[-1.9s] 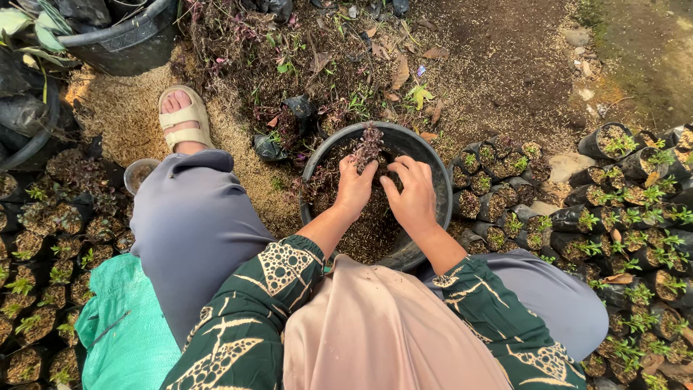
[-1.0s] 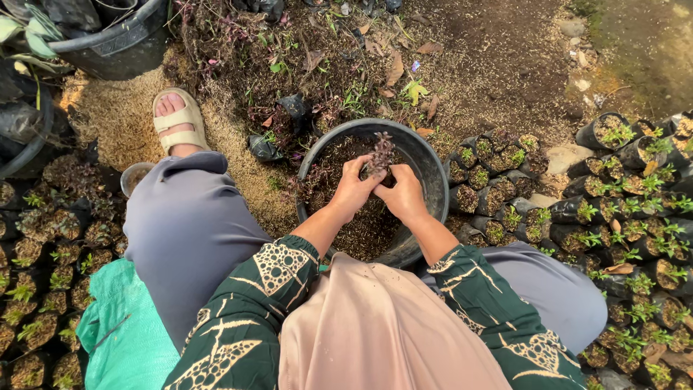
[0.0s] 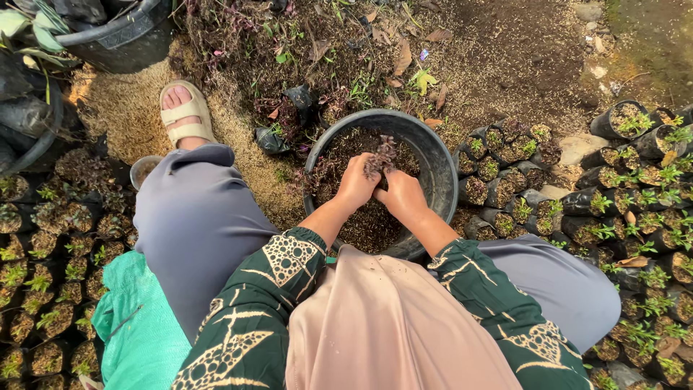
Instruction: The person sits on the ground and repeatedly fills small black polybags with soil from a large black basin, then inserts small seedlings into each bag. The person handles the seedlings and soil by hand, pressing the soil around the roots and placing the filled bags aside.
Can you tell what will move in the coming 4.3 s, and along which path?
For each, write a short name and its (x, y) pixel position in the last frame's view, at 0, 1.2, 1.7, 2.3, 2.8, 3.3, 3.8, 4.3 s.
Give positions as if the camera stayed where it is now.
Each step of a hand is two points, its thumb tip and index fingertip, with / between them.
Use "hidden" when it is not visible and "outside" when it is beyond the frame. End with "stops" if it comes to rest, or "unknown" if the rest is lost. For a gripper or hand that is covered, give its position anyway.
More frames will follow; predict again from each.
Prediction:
small black polybag with purple-leaved seedling: (380, 168) (369, 159) (396, 158) (393, 156) (385, 158) (382, 172) (383, 179) (383, 172)
left hand: (377, 173)/(376, 161) (362, 169)/(358, 152) (361, 146)/(375, 158) (367, 141)/(385, 138) (360, 148)/(375, 140) (377, 144)/(396, 155) (393, 183)/(392, 156) (384, 175)/(381, 153)
right hand: (375, 191)/(385, 176) (390, 183)/(398, 175) (389, 179)/(410, 145) (383, 184)/(411, 137) (397, 173)/(410, 147) (397, 187)/(399, 170) (404, 191)/(400, 160) (391, 191)/(401, 175)

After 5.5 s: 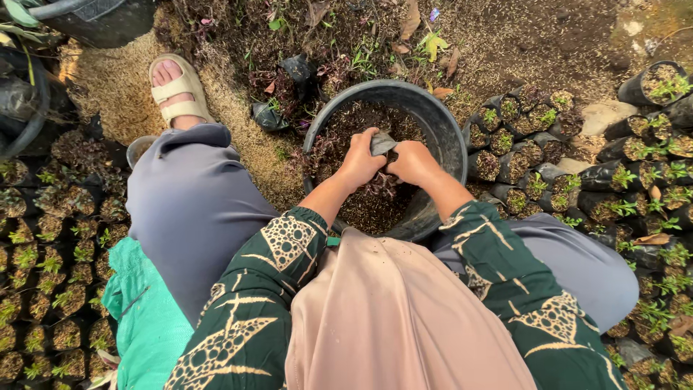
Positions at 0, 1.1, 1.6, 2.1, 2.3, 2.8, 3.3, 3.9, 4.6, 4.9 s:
small black polybag with purple-leaved seedling: (382, 154) (383, 146) (381, 144) (383, 148) (393, 140) (400, 135) (392, 132) (388, 119) (395, 129) (396, 131)
left hand: (383, 159)/(376, 127) (375, 156)/(370, 120) (367, 148)/(363, 120) (385, 136)/(380, 127) (374, 112)/(386, 129) (382, 117)/(399, 120) (395, 132)/(390, 121) (392, 128)/(377, 111) (367, 110)/(372, 105) (376, 110)/(385, 114)
right hand: (388, 169)/(392, 159) (389, 173)/(392, 158) (391, 168)/(392, 151) (398, 174)/(410, 124) (394, 157)/(412, 118) (408, 136)/(417, 124) (399, 154)/(410, 119) (388, 143)/(396, 126) (398, 144)/(396, 124) (412, 141)/(414, 127)

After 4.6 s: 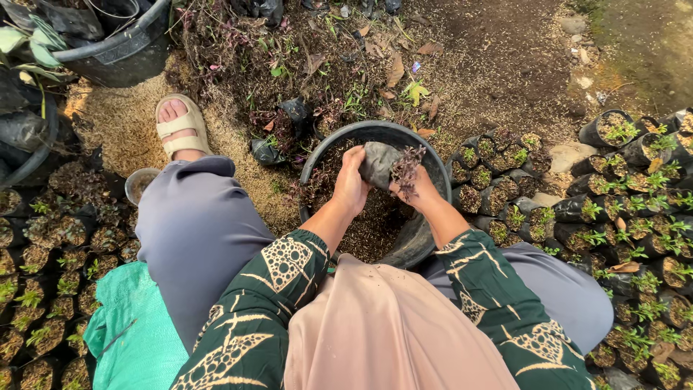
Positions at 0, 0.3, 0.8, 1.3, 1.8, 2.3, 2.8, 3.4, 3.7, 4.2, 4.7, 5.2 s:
small black polybag with purple-leaved seedling: (384, 166) (386, 167) (366, 162) (376, 154) (383, 152) (378, 171) (375, 170) (380, 159) (389, 164) (381, 169) (385, 157) (380, 161)
left hand: (359, 148)/(363, 145) (368, 148)/(375, 152) (337, 149)/(347, 149) (351, 145)/(368, 142) (358, 141)/(371, 137) (356, 146)/(379, 152) (347, 151)/(366, 153) (356, 147)/(378, 143) (364, 151)/(384, 150) (358, 153)/(366, 148) (361, 151)/(371, 150) (353, 153)/(359, 148)
right hand: (388, 179)/(385, 162) (401, 176)/(402, 164) (402, 177)/(402, 157) (394, 164)/(394, 136) (401, 164)/(399, 146) (394, 180)/(386, 156) (401, 180)/(396, 165) (394, 175)/(402, 139) (394, 171)/(397, 144) (398, 177)/(394, 157) (395, 160)/(396, 156) (385, 176)/(392, 150)

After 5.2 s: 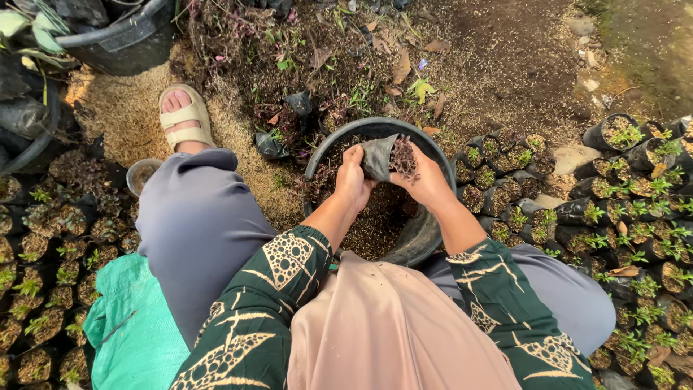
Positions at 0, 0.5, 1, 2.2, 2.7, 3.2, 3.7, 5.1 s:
small black polybag with purple-leaved seedling: (384, 158) (380, 161) (359, 148) (353, 146) (342, 138) (334, 137) stops
left hand: (357, 149)/(363, 144) (359, 146)/(371, 141) (331, 145)/(343, 139) (329, 141)/(345, 138) (315, 136)/(332, 132) (306, 136)/(321, 131) stops
right hand: (390, 174)/(397, 147) (392, 162)/(392, 152) (404, 163)/(406, 143) (344, 246)/(323, 234) (332, 198)/(329, 174) (400, 201)/(410, 172) (340, 213)/(334, 197) (370, 183)/(366, 178)

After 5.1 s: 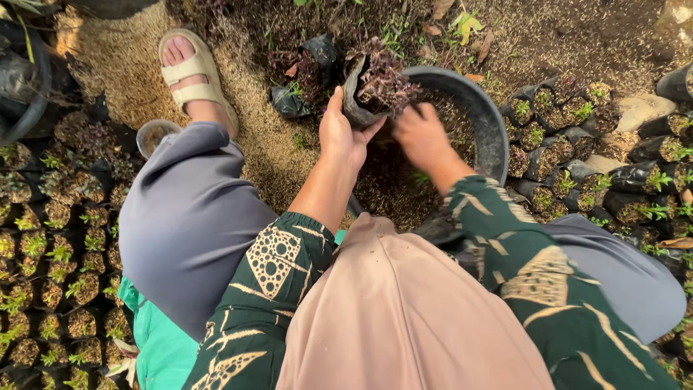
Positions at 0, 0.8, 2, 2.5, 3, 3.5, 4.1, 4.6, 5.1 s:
small black polybag with purple-leaved seedling: (370, 91) (371, 91) (372, 94) (375, 95) (372, 98) (374, 97) (373, 115) (370, 121) (380, 127)
left hand: (336, 91)/(353, 84) (338, 89)/(355, 84) (339, 90)/(355, 87) (342, 91)/(357, 86) (338, 95)/(353, 93) (339, 91)/(355, 87) (339, 107)/(359, 101) (341, 111)/(360, 104) (350, 101)/(363, 92)
right hand: (405, 141)/(401, 135) (411, 144)/(404, 132) (439, 190)/(429, 177) (431, 106)/(419, 94) (437, 159)/(433, 155) (404, 213)/(389, 197) (411, 181)/(419, 148) (391, 208)/(379, 193) (393, 214)/(384, 196)

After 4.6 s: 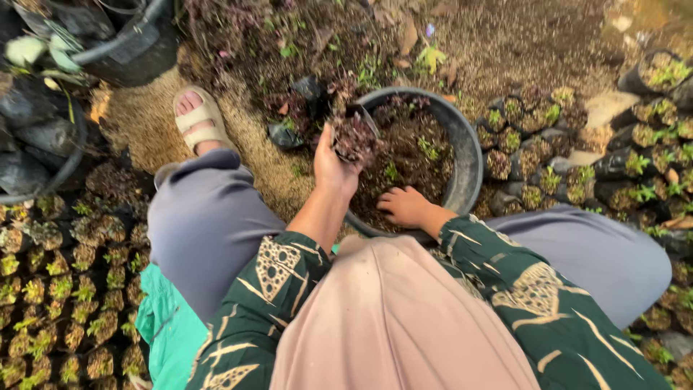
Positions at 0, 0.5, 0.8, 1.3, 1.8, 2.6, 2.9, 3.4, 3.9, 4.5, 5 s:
small black polybag with purple-leaved seedling: (353, 134) (363, 139) (364, 145) (374, 149) (375, 149) (372, 138) (369, 139) (372, 132) (372, 137) (370, 138) (363, 130)
left hand: (327, 128)/(343, 121) (335, 120)/(345, 112) (344, 124)/(357, 117) (350, 132)/(361, 124) (350, 134)/(364, 131) (347, 133)/(357, 135) (341, 139)/(357, 137) (345, 128)/(361, 132) (349, 131)/(366, 135) (348, 129)/(365, 130) (340, 127)/(361, 129)
right hand: (388, 217)/(376, 205) (392, 224)/(382, 208) (399, 173)/(391, 165) (400, 145)/(391, 134) (390, 146)/(381, 125) (372, 230)/(361, 213) (386, 228)/(380, 212) (407, 171)/(407, 163) (379, 172)/(392, 150) (439, 267)/(407, 231) (428, 144)/(440, 140)

